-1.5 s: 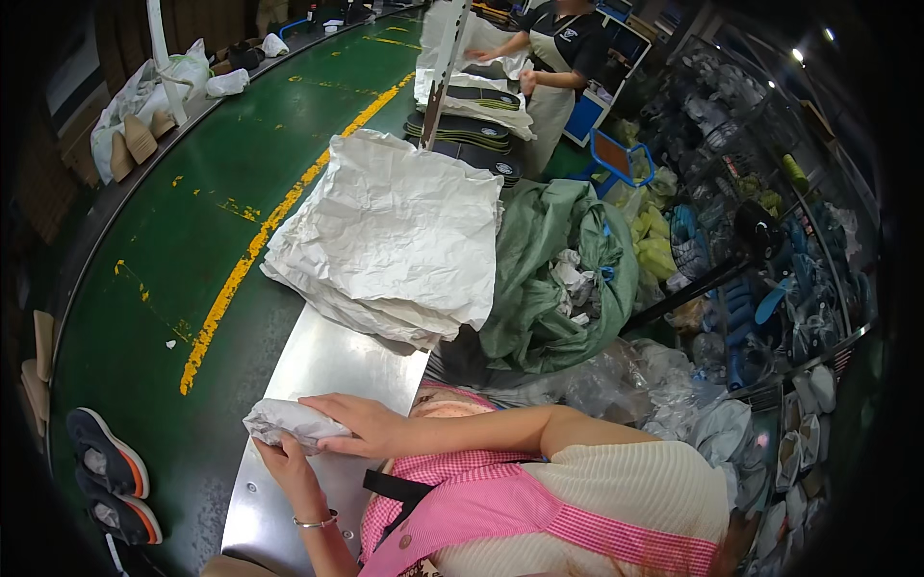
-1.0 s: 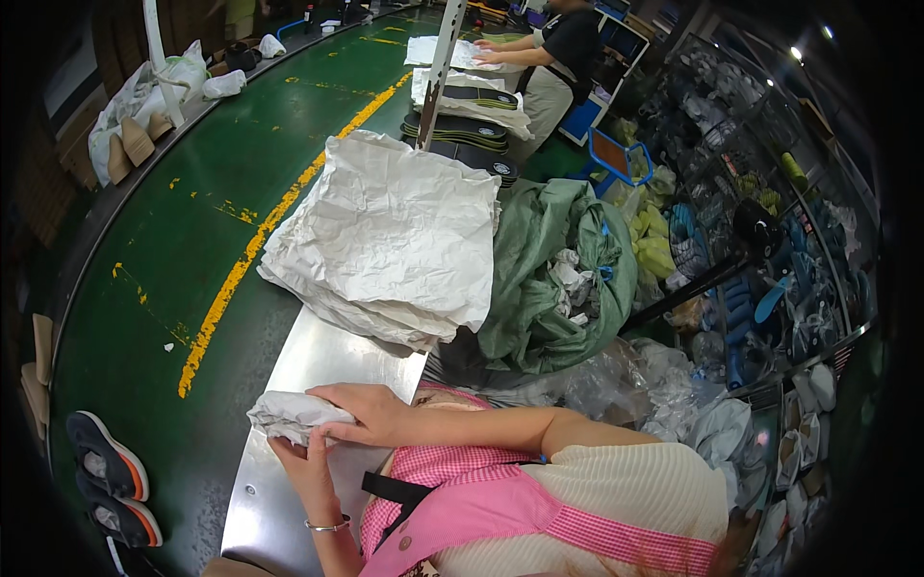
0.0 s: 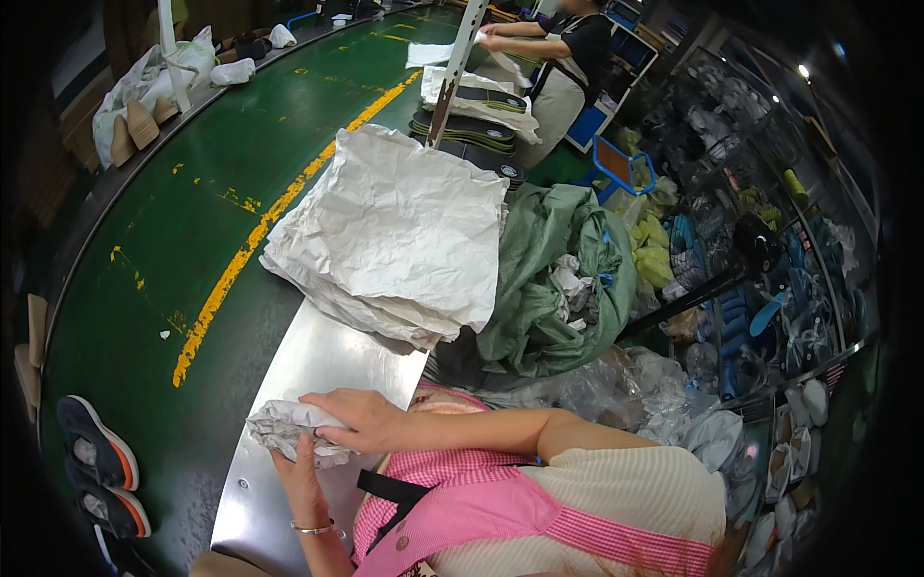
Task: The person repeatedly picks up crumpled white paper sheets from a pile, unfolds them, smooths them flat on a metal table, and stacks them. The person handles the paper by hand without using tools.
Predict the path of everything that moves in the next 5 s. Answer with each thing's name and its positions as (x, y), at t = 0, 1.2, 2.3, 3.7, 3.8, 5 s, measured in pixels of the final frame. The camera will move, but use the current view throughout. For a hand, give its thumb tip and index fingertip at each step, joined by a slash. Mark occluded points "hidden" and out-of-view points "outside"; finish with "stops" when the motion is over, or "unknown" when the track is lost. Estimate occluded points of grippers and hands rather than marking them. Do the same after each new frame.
crumpled white paper sheet: (293, 430) (283, 421) (304, 415) (269, 433) (270, 432) (264, 412)
left hand: (303, 434)/(275, 415) (300, 435)/(290, 436) (296, 443)/(271, 425) (257, 445)/(266, 430) (257, 444)/(268, 430) (279, 428)/(256, 427)
right hand: (324, 435)/(306, 398) (310, 420)/(288, 389) (310, 386)/(304, 384) (299, 423)/(294, 404) (304, 426)/(296, 406) (295, 439)/(286, 412)

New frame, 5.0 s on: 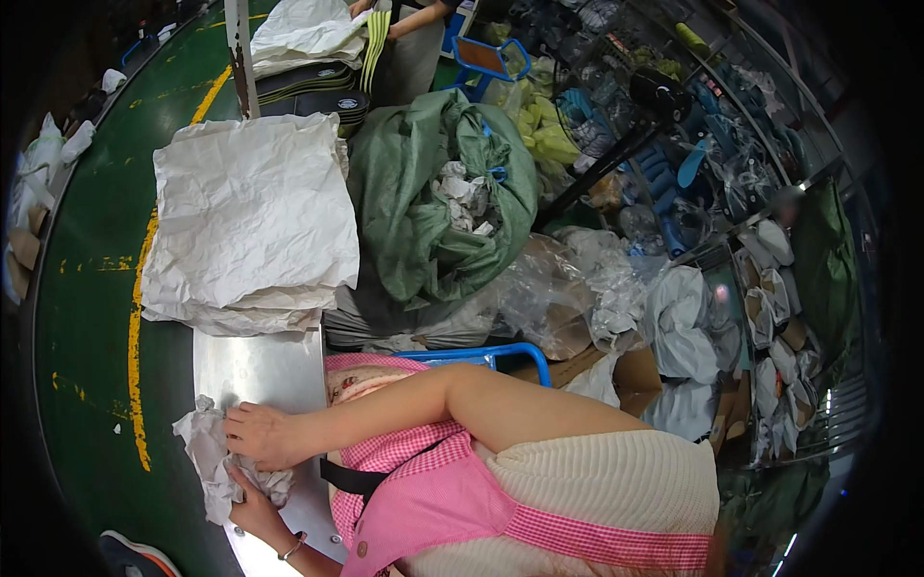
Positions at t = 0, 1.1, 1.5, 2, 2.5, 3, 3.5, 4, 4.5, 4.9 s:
crumpled white paper sheet: (219, 454) (248, 470) (247, 463) (239, 453) (201, 435) (215, 485) (213, 490) (227, 492) (248, 480) (247, 465)
left hand: (236, 464)/(223, 471) (229, 488)/(222, 482) (232, 506)/(229, 485) (215, 516)/(219, 508) (240, 491)/(197, 471) (220, 509)/(213, 497) (240, 520)/(214, 520) (211, 530)/(203, 505) (238, 548)/(228, 540) (251, 482)/(223, 484)
right hand: (257, 465)/(236, 444) (277, 480)/(267, 470) (256, 460)/(249, 471) (247, 436)/(239, 443) (224, 434)/(220, 441) (207, 456)/(183, 431) (255, 473)/(230, 472) (225, 450)/(203, 425) (215, 396)/(220, 398) (220, 399)/(206, 386)

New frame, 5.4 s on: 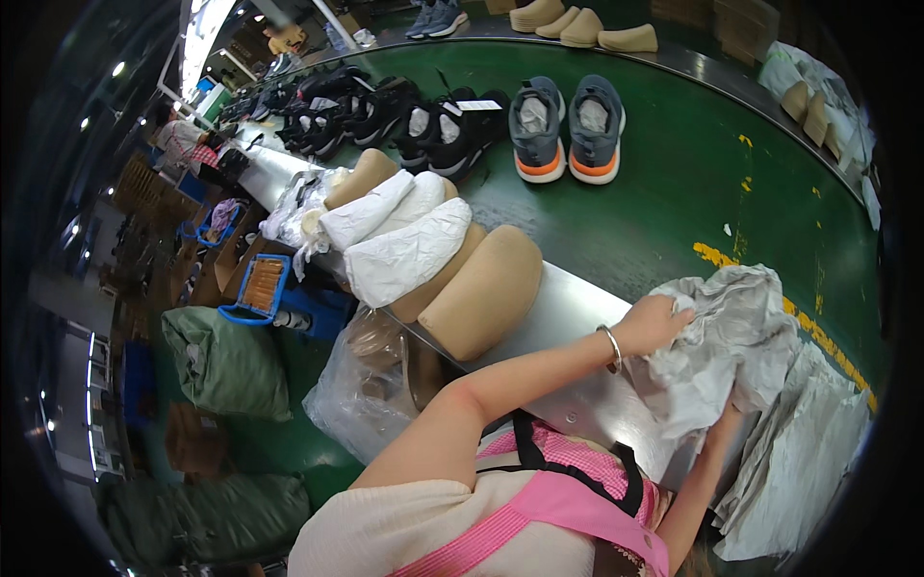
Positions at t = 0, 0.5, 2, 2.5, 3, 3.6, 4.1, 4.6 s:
crumpled white paper sheet: (718, 346) (677, 357) (681, 381) (672, 386) (666, 373) (671, 366) (658, 373) (656, 368)
left hand: (687, 316)/(669, 324) (647, 245)/(648, 259) (628, 394)/(665, 354) (626, 388)/(663, 345) (642, 369)/(678, 321) (602, 376)/(625, 331) (591, 357)/(594, 304) (584, 366)/(587, 313)
right hand: (724, 383)/(729, 369) (735, 410)/(733, 400) (658, 373)/(672, 346) (692, 377)/(722, 350) (677, 411)/(706, 385) (617, 391)/(647, 356) (656, 400)/(685, 370) (661, 405)/(689, 376)

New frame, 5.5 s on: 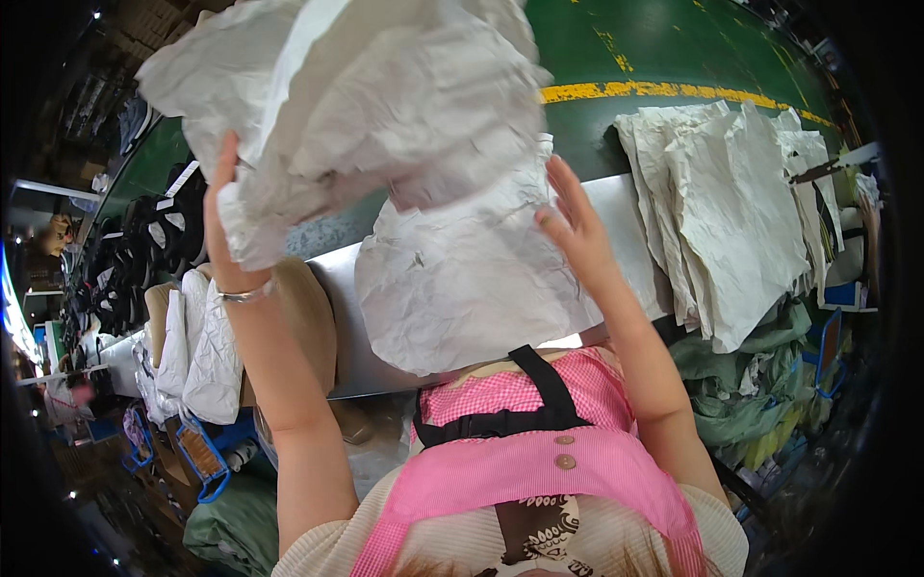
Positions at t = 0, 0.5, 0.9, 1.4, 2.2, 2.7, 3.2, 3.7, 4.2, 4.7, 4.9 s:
crumpled white paper sheet: (368, 108) (405, 154) (367, 90) (445, 75) (519, 112) (582, 85) (587, 162) (597, 228) (518, 204) (482, 254) (467, 249)
crumpled white paper sheet: hidden hidden hidden hidden hidden (398, 112) (369, 99) (355, 75) stops
left hand: (226, 140)/(285, 125) (282, 153)/(295, 148) (278, 122)/(294, 118) (327, 102)/(344, 95) (485, 93)/(467, 102) (306, 70)/(310, 95) (373, 115)/(338, 70) (472, 197)/(500, 188) (460, 226)/(488, 211) (407, 212)/(409, 198) (358, 220)/(366, 205)
right hand: (530, 217)/(544, 165) (542, 146)/(531, 156) (542, 80)/(544, 70) (546, 88)/(539, 84) (595, 130)/(585, 119) (642, 125)/(637, 118) (626, 146)/(606, 132) (643, 201)/(620, 173) (594, 227)/(569, 209) (578, 250)/(559, 244) (594, 238)/(586, 236)

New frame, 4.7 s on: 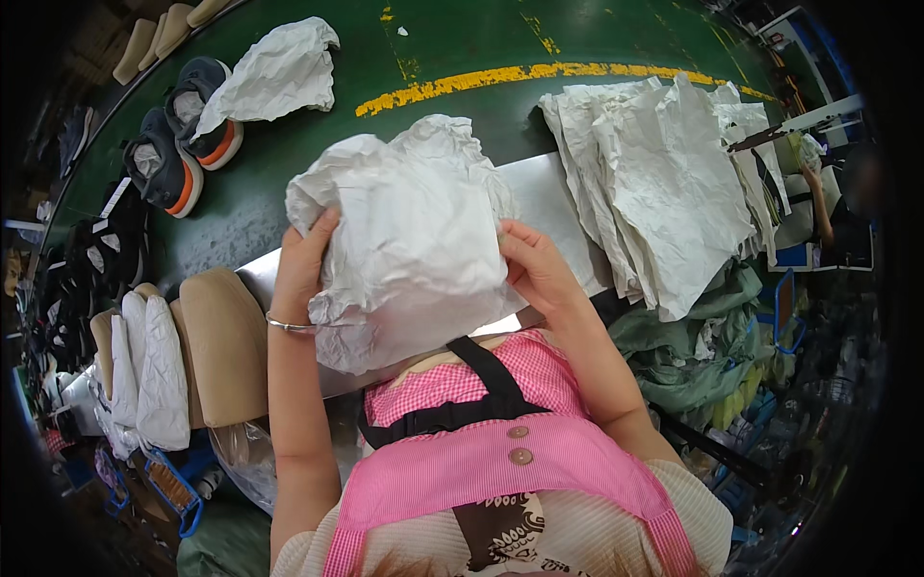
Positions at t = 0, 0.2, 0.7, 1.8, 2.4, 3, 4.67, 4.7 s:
crumpled white paper sheet: (404, 245) (387, 241) (422, 212) (464, 231) (437, 236) (408, 244) (437, 236) (436, 237)
left hand: (328, 210)/(331, 196) (281, 223)/(288, 207) (348, 248)/(344, 234) (407, 249)/(389, 206) (327, 263)/(301, 235) (337, 225)/(336, 212) (415, 258)/(390, 213) (415, 258)/(390, 213)
right hand: (504, 231)/(484, 228) (521, 219)/(513, 218) (507, 247)/(494, 237) (477, 269)/(487, 230) (456, 270)/(462, 224) (472, 265)/(472, 222) (503, 157)/(507, 132) (508, 154)/(513, 128)

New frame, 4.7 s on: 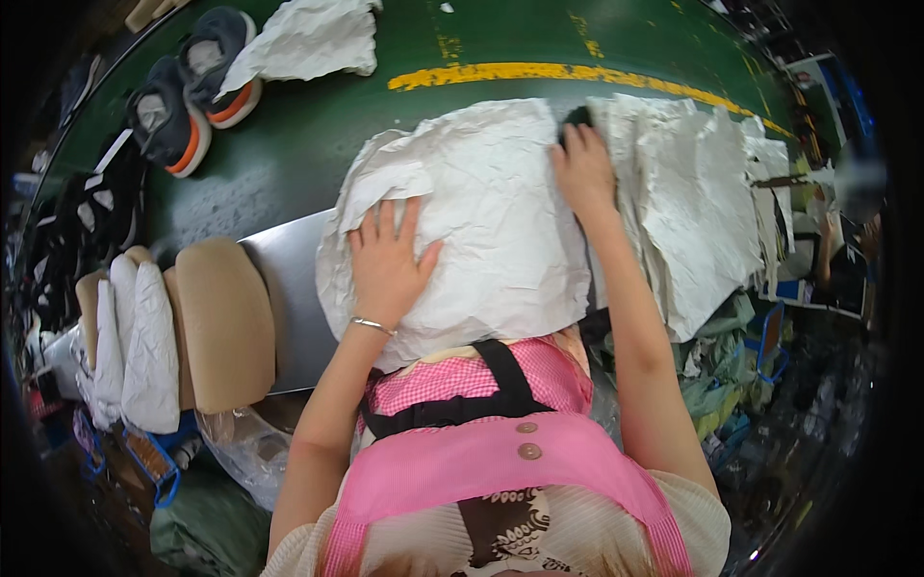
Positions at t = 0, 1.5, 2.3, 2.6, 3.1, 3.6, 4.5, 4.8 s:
crumpled white paper sheet: (469, 231) (441, 222) (380, 148) stops
crumpled white paper sheet: (308, 39) (227, 27) (444, 193) (460, 232) (480, 195) (487, 206) (467, 232) (454, 232)
crumpled white paper sheet: hidden hidden hidden (339, 255) (272, 190) (249, 196) stops
left hand: (434, 245)/(413, 195) outside (372, 252)/(343, 203) (306, 250)/(300, 228) (161, 268)/(158, 255) (349, 227)/(327, 216) (336, 235)/(386, 235) (320, 250)/(325, 216)
right hand: (538, 150)/(547, 124) (456, 256)/(450, 216) (538, 226)/(533, 224) (563, 221)/(556, 216) (582, 219)/(579, 225) (585, 226)/(586, 222) (568, 244)/(571, 234) (570, 244)/(575, 234)

